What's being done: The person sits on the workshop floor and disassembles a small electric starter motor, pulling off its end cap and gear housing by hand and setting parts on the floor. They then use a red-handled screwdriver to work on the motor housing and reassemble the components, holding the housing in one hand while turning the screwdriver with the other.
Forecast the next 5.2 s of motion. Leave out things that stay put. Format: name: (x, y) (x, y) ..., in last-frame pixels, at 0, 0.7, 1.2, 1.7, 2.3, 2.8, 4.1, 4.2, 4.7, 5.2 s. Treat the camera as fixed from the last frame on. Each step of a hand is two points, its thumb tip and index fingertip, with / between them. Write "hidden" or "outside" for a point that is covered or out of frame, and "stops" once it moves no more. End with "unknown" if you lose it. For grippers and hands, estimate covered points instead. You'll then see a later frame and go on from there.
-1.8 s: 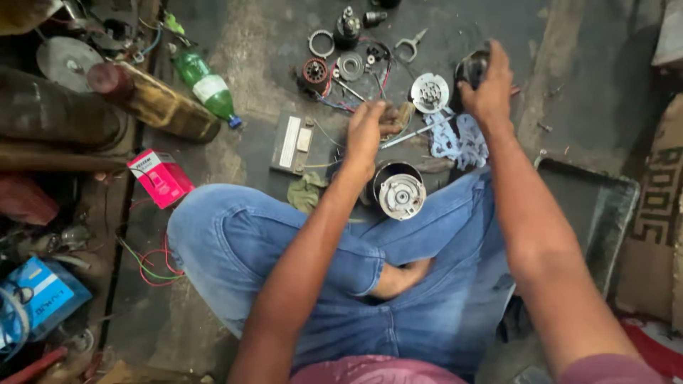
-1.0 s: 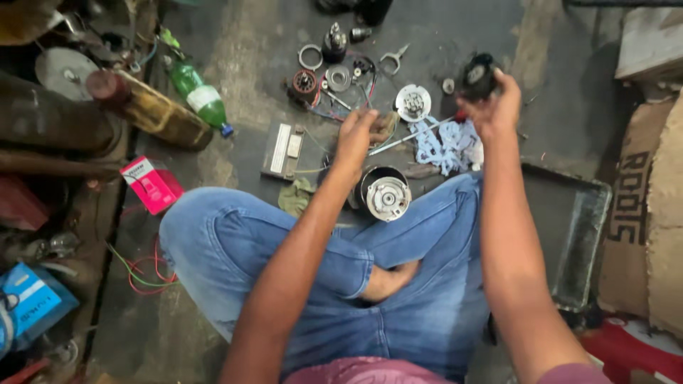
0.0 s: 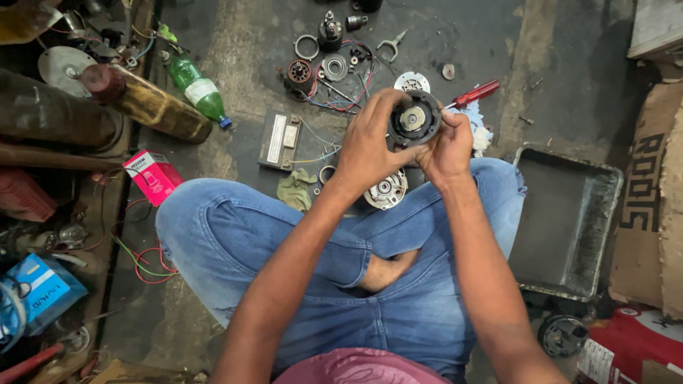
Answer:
black round motor end cap: (414, 118) (420, 118) (425, 120) (417, 122) (415, 128) (415, 128) (458, 151) (457, 152) (453, 146) (452, 142)
left hand: (423, 149)/(405, 94) (371, 89)/(371, 88) (363, 98)/(351, 90) (392, 107)/(395, 102) (402, 129)/(388, 114) (401, 127)/(386, 117) (384, 213)/(364, 149) (387, 208)/(368, 146) (393, 206)/(378, 156) (390, 182)/(389, 170)
right hand: (447, 111)/(417, 96) (455, 110)/(408, 110) (458, 108)/(411, 109) (453, 108)/(413, 97) (448, 110)/(409, 97) (446, 109)/(411, 97) (500, 142)/(436, 124) (502, 141)/(437, 124) (494, 134)/(435, 122) (492, 130)/(436, 120)

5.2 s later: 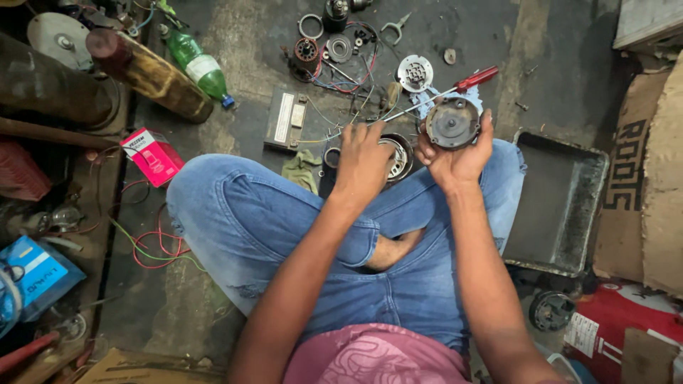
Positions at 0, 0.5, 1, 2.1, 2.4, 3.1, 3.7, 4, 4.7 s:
black round motor end cap: (452, 124) (459, 120) (472, 111) (427, 108) (411, 108) (422, 118) (422, 126) stops
motor housing with silver brush plate: (392, 159) (388, 158) (397, 162) (390, 152) (381, 155) (376, 147) stops
left hand: (392, 163)/(391, 151) (361, 124)/(367, 130) (393, 155)/(393, 146) (386, 162)/(394, 139) (381, 164)/(380, 144) (369, 166)/(363, 137) (379, 132)/(370, 114) (355, 89)/(357, 88) (372, 64)/(375, 61)
right hand: (492, 111)/(439, 101) (496, 113)/(444, 100) (515, 112)/(462, 89) (455, 101)/(434, 91) (431, 101)/(421, 91) (398, 119)/(417, 91) (390, 120)/(384, 118) (425, 111)/(424, 104) (422, 72)/(426, 66)

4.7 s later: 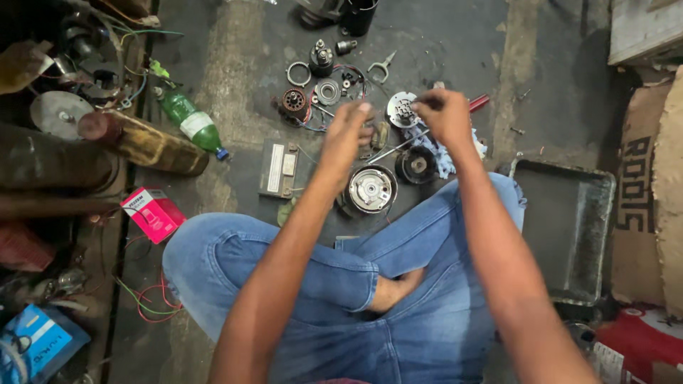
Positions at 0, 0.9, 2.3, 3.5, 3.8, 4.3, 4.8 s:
perforated disc, white on one side and tan on the other: (403, 109) (411, 87) (408, 102) stops
left hand: (362, 110)/(366, 103) (372, 128)/(372, 125) (367, 189)/(343, 148) (383, 200)/(356, 148) (379, 186)/(365, 159) stops
right hand: (415, 107)/(418, 101) (422, 99)/(422, 95) (382, 201)/(372, 168) (382, 191)/(370, 168) (414, 137)/(416, 121) outside outside

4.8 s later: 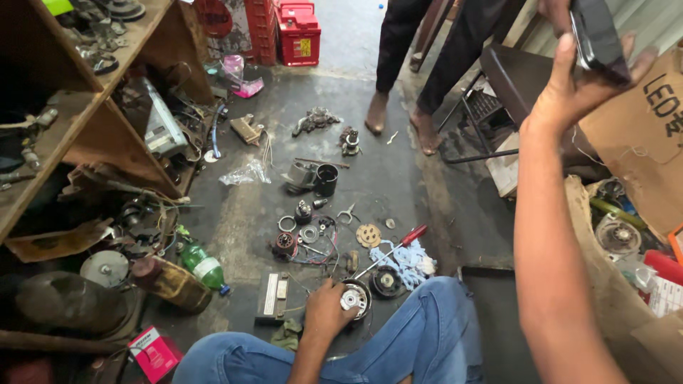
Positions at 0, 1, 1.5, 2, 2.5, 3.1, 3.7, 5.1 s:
motor housing with silver brush plate: (353, 300) (360, 300) (365, 292) (373, 292) (371, 296) (377, 294) (373, 297) (368, 303)
black smartphone: (598, 38) (573, 232) outside outside outside outside outside outside
left hand: (356, 309)/(345, 291) (361, 311)/(351, 291) (367, 308)/(362, 282) (371, 307)/(365, 284) (372, 310)/(362, 285) (377, 305)/(365, 287) (374, 311)/(363, 291) (381, 326)/(352, 281)
right hand: (571, 44)/(640, 41) (637, 231)/(589, 201) outside outside outside outside outside (375, 316)/(358, 296)

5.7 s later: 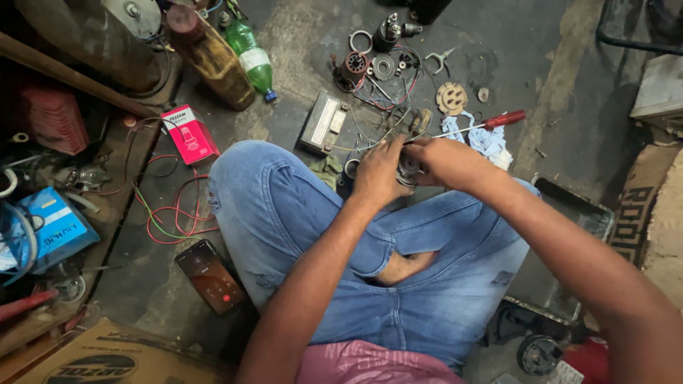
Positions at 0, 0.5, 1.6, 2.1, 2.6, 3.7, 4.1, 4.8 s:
long red-handled screwdriver: (472, 128) (472, 128) (477, 128) (475, 133) (537, 140) (524, 190) (518, 197) (513, 195)
left hand: (409, 191)/(401, 135) (410, 188)/(402, 134) (414, 191)/(407, 136) (411, 195)/(409, 149) (412, 195)/(414, 150) (416, 188)/(411, 144) stops
right hand: (420, 182)/(405, 154) (425, 183)/(403, 148) (493, 127)/(489, 114) (491, 129)/(477, 117) (554, 147)/(557, 140) (529, 196)/(565, 202) (526, 205)/(546, 209) (527, 199)/(546, 211)

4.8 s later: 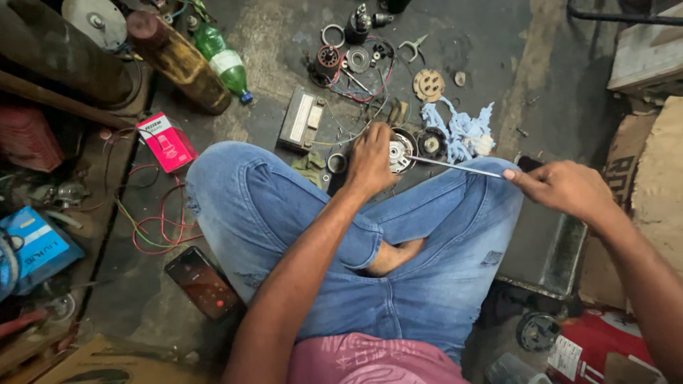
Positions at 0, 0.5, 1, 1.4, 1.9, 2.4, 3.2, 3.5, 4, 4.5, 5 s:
motor housing with silver brush plate: (397, 151) (396, 153) (399, 153) (397, 160) (397, 159) (399, 160) (396, 161) (395, 161) (395, 162) (395, 163) (385, 136)
long red-handled screwdriver: (496, 175) (497, 176) (495, 189) (522, 190) (492, 167) (487, 144) (482, 123) (480, 121) (465, 140) (570, 149) (590, 133)
left hand: (399, 175)/(390, 134) (390, 169)/(386, 148) (398, 176)/(387, 147) (388, 174)/(396, 144) (396, 175)/(387, 147) (385, 167)/(385, 151) (389, 172)/(385, 152) (390, 172)/(384, 152) (390, 176)/(388, 148) (389, 199)/(393, 146) (395, 134)/(368, 120)
right hand: (508, 178)/(529, 188) (507, 178)/(528, 187) (504, 195)/(532, 211) (537, 202)/(555, 209) (495, 175)/(521, 176) (492, 143)/(518, 147) (484, 123)/(518, 123) (483, 122)/(507, 118) (474, 138)/(491, 139) (591, 107)/(560, 148) (582, 192)/(581, 150)

